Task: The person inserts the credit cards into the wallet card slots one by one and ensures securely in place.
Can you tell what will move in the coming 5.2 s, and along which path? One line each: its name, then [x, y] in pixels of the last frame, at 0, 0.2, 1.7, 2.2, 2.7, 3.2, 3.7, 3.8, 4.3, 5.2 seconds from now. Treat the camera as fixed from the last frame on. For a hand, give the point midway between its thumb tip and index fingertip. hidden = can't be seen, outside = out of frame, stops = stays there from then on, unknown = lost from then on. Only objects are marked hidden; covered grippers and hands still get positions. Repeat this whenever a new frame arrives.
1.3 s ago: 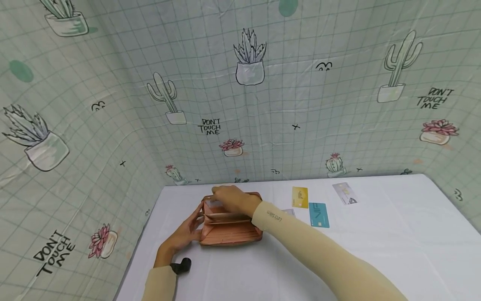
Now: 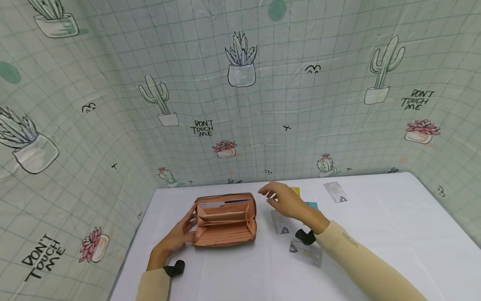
silver card with diamond print: [305, 253] [305, 253] [303, 256] [297, 234] [279, 211] [254, 195] [242, 190] [240, 190] [237, 192] [237, 198]
right hand: [264, 195] [278, 204] [301, 251] [299, 231] [284, 205] [261, 190] [248, 185] [246, 184] [241, 187] [238, 192]

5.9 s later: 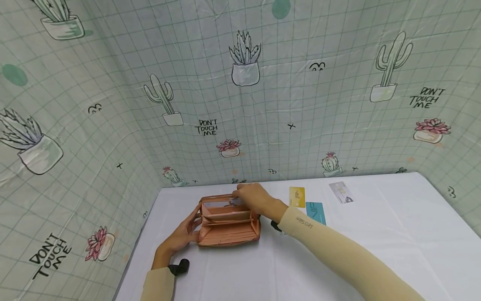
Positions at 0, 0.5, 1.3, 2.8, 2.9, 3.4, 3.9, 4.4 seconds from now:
right hand: [238, 197] [240, 199] [243, 204] [308, 200] [312, 203] [317, 210] [318, 213] [319, 209]

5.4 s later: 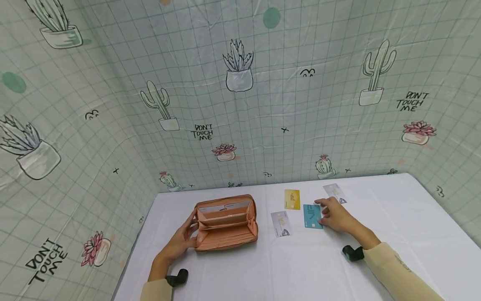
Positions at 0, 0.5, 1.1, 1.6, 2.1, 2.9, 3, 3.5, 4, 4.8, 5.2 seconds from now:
peach zip wallet: [226, 222] [228, 217] [235, 217] [239, 220] [239, 219] [232, 217] [231, 217] [233, 217] [231, 216] stops
pale silver card: [213, 209] [213, 207] [218, 215] [221, 220] [221, 220] hidden hidden hidden hidden hidden hidden
left hand: [203, 222] [207, 222] [220, 229] [218, 213] [225, 204] [209, 211] [209, 212] [203, 207] [204, 208] [202, 214] [209, 216]
right hand: [317, 211] [301, 210] [272, 207] [270, 205] [269, 204] [262, 217] [261, 218] [260, 217] [258, 209] [259, 204] [257, 202]

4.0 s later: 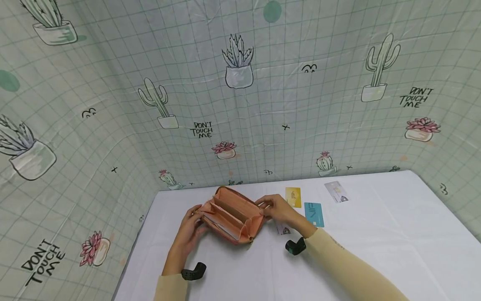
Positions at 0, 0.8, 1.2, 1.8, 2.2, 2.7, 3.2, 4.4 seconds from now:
left hand: [204, 207] [202, 213] [209, 215] [207, 220] stops
right hand: [259, 207] [260, 202] [257, 200] [256, 201] [257, 201] [266, 199] [296, 197] [314, 211]

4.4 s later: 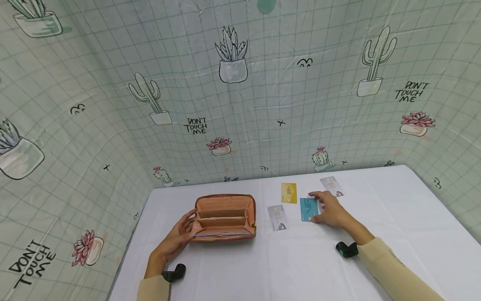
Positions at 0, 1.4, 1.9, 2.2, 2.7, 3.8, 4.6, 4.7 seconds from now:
teal VIP card: [310, 210] [276, 190] [241, 190] [230, 191] [221, 190] [216, 194] [209, 199] [208, 200]
right hand: [310, 206] [279, 179] [244, 178] [233, 179] [222, 180] [216, 184] [208, 192] [208, 194]

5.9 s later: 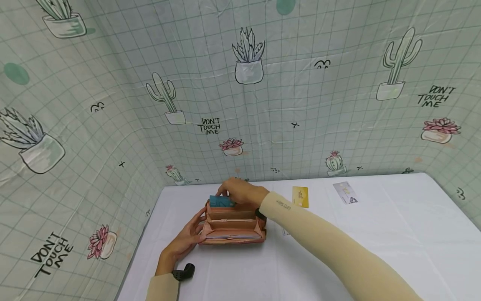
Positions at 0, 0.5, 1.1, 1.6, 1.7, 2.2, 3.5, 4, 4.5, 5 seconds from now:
gold card: [301, 197] [301, 197] [301, 197] [301, 197] [301, 197] [301, 197] [301, 197] [301, 197] [302, 196] [294, 185]
right hand: [225, 196] [223, 205] [225, 208] [228, 203] [230, 200] [263, 187] [304, 194] [303, 195] [304, 190] [298, 177]

